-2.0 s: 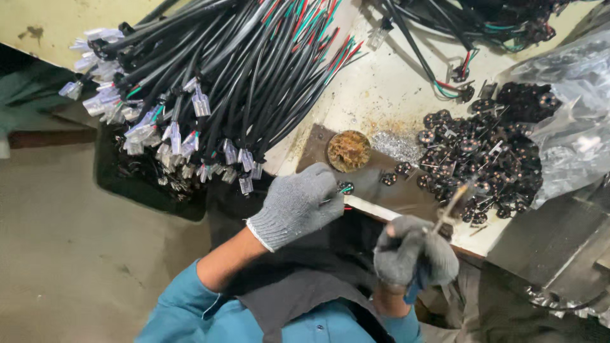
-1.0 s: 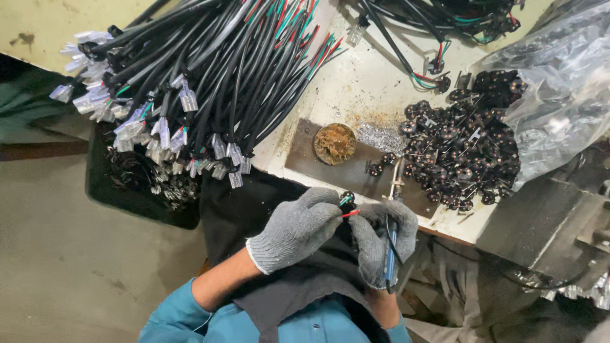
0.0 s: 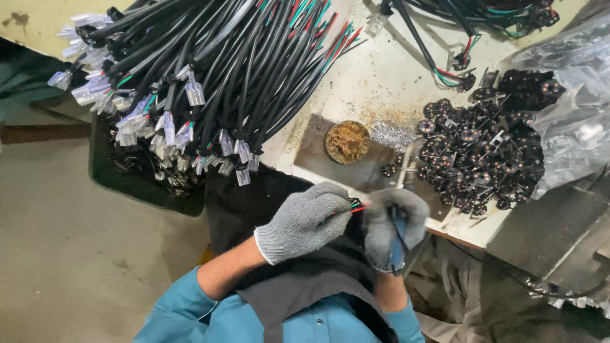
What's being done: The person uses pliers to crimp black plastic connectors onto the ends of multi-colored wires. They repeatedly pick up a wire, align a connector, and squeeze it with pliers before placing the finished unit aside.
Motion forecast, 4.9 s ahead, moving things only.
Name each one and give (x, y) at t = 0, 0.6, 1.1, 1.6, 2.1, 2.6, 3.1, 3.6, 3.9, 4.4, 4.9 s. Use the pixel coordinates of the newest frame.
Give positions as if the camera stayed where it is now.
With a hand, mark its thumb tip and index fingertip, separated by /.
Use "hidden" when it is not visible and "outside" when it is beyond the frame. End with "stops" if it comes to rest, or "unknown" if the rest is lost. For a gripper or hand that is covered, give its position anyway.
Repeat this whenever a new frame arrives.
blue-handled soldering iron: (398, 210) (402, 204) (383, 213) (360, 202) (369, 206) (399, 217) (378, 233) (377, 232) (389, 229) stops
black cable with red and green wires and round connector: (354, 206) (321, 161) (312, 178) (339, 179) stops
left hand: (344, 221)/(345, 207) (329, 167)/(323, 161) (318, 178)/(314, 173) (333, 187)/(334, 174) (340, 191)/(331, 182) (343, 189)/(327, 187) (350, 192)/(331, 189) (346, 190)/(330, 187) (344, 191)/(328, 188) (344, 197)/(328, 192) (349, 194)/(329, 191)
right hand: (372, 201)/(398, 195) (377, 194)/(397, 197) (355, 205)/(371, 191) (342, 193)/(355, 184) (348, 192)/(363, 190) (384, 217)/(393, 198) (370, 226)/(372, 215) (379, 221)/(376, 211) (380, 219)/(381, 208) (380, 230)/(383, 215) (379, 224)/(380, 212)

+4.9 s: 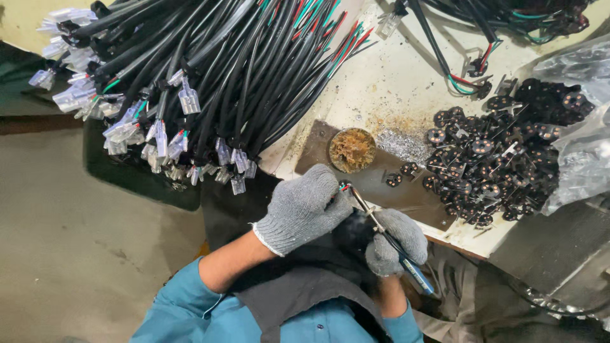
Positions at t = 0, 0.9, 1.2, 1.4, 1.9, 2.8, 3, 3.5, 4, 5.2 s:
blue-handled soldering iron: (389, 238) (392, 240) (387, 238) (386, 238) (381, 238) (475, 275) (424, 226) (379, 212) (421, 224) (394, 213)
black cable with red and green wires and round connector: (342, 188) (342, 187) (343, 186) (342, 187) (339, 186) (343, 184) (342, 183) (344, 183) (342, 184) (325, 177)
round black connector: (394, 179) (394, 179) (394, 179) (394, 179) (394, 179) (394, 179) (394, 179) (363, 180) stops
left hand: (351, 200)/(330, 197) (350, 200)/(330, 195) (351, 196)/(330, 195) (349, 198)/(330, 194) (345, 197)/(329, 194) (346, 191)/(331, 190) (346, 191)/(334, 188) (349, 196)/(335, 188) (347, 192)/(334, 188) (329, 185)/(314, 183)
right hand: (381, 230)/(382, 216) (383, 233)/(382, 217) (376, 227)/(375, 216) (375, 226)/(374, 214) (370, 229)/(370, 218) (450, 233)/(462, 231) (415, 203)/(426, 184) (373, 193)/(383, 185) (399, 190)/(427, 186) (387, 192)/(395, 186)

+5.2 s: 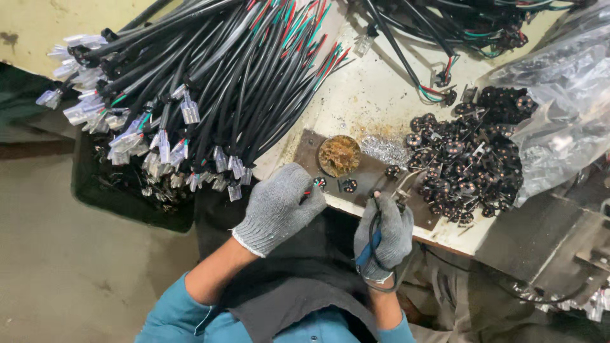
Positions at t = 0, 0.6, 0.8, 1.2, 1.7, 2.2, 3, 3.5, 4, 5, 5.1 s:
blue-handled soldering iron: (381, 217) (374, 211) (375, 209) (374, 200) (371, 196) (395, 232) (488, 250) (410, 229) (387, 226) stops
black cable with red and green wires and round connector: (315, 186) (313, 182) (311, 181) (358, 242) hidden hidden hidden hidden hidden hidden hidden
black cable with red and green wires: hidden hidden hidden hidden hidden hidden (328, 222) (348, 219) (348, 228) (340, 245) (340, 245)
left hand: (319, 193)/(304, 192) (317, 186)/(303, 187) (315, 182)/(302, 174) (295, 231)/(313, 216) (394, 64)/(416, 12) (225, 78)/(208, 76) (313, 228)/(318, 225) (343, 228)/(343, 220) (341, 231)/(338, 236) (340, 240)/(338, 233) (339, 238)/(337, 231)
right hand: (373, 198)/(380, 192) (367, 197)/(372, 190) (366, 187)/(375, 177) (358, 191)/(371, 185) (364, 186)/(378, 178) (383, 218)/(384, 212) (392, 232)/(413, 219) (373, 223)/(406, 204) (354, 231)/(381, 206) stops

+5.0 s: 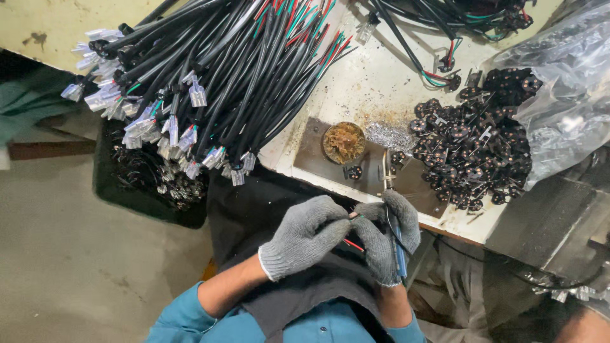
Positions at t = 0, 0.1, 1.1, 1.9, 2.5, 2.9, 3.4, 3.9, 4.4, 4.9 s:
blue-handled soldering iron: (394, 219) (393, 217) (394, 207) (391, 210) (390, 237) (380, 241) (374, 243) (384, 239) (390, 235) (375, 240)
black cable with red and green wires: (347, 233) (346, 233) (328, 179) (328, 177) (325, 196) (324, 198) (328, 198) stops
round black connector: (355, 172) (355, 172) (355, 172) (340, 177) (339, 180) stops
left hand: (346, 227)/(344, 221) (345, 225)/(343, 218) (336, 168)/(324, 170) (331, 174)/(325, 173) (336, 195)/(330, 189) (337, 199)/(328, 193) (340, 200)/(326, 196) (343, 198)/(326, 194) stops
right hand: (359, 222)/(389, 195) (358, 220)/(388, 193) (369, 196)/(393, 187) (398, 197)/(393, 183) (383, 230)/(382, 217) (371, 230)/(372, 223) (365, 232)/(366, 221) (374, 228)/(374, 217) (383, 228)/(382, 212) (367, 227)/(369, 219)

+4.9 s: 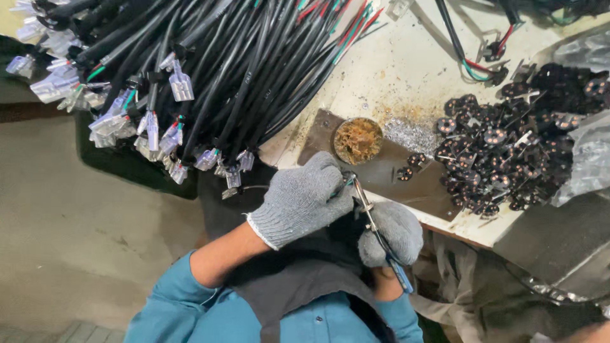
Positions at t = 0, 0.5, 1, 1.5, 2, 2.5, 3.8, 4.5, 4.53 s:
blue-handled soldering iron: (379, 236) (384, 232) (404, 222) (467, 228) (416, 218) (387, 212) (442, 236) (429, 222) (430, 221)
black cable with red and green wires: (337, 192) (335, 190) (335, 184) (333, 183) (335, 186) (331, 188) (330, 186) (357, 204) (359, 205)
round black connector: (349, 177) (348, 175) (349, 172) (349, 171) (349, 173) (347, 176) (351, 177) (359, 180) (361, 181)
left hand: (354, 195)/(334, 188) (351, 190)/(332, 186) (348, 187)/(331, 183) (349, 184)/(333, 181) (349, 189)/(330, 186) (347, 194)/(329, 187) (348, 180)/(335, 177) (349, 219)/(350, 205) (350, 220)/(351, 206)
right hand: (372, 222)/(374, 213) (375, 227)/(377, 208) (396, 212)/(393, 197) (450, 211)/(468, 200) (409, 218)/(432, 198) (355, 197)/(366, 183) (429, 222)/(448, 195) (380, 216)/(413, 200) (380, 216)/(416, 199)

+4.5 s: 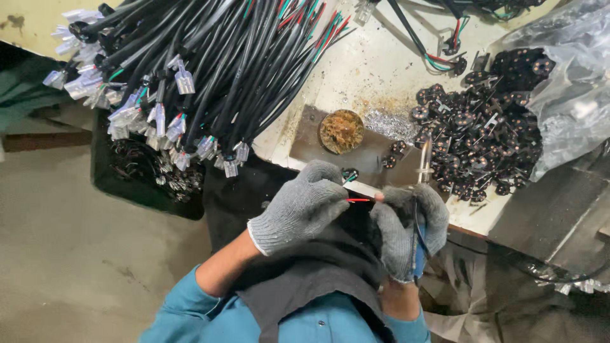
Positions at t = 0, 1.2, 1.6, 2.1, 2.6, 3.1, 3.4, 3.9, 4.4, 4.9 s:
blue-handled soldering iron: (420, 212) (398, 193) (363, 196) (363, 196) (368, 197) (394, 223) (382, 226) (385, 223) (396, 221) (378, 227)
black cable with red and green wires: (351, 199) (325, 157) (328, 179) (330, 172) (334, 176) stops
round black connector: (350, 174) hidden (342, 183) (337, 173) stops
left hand: (342, 212)/(342, 198) (332, 161)/(323, 160) (322, 180)/(319, 180) (327, 181)/(323, 172) (335, 187)/(325, 180) (337, 189)/(325, 183) (338, 190)/(327, 182) stops
right hand: (372, 211)/(405, 192) (375, 178)/(399, 178) (331, 185)/(349, 182) (339, 181)/(354, 180) (354, 186)/(362, 177) (386, 220)/(386, 207) (376, 220)/(376, 208) (376, 215)/(376, 204) (388, 219)/(385, 203) (367, 220)/(372, 206)

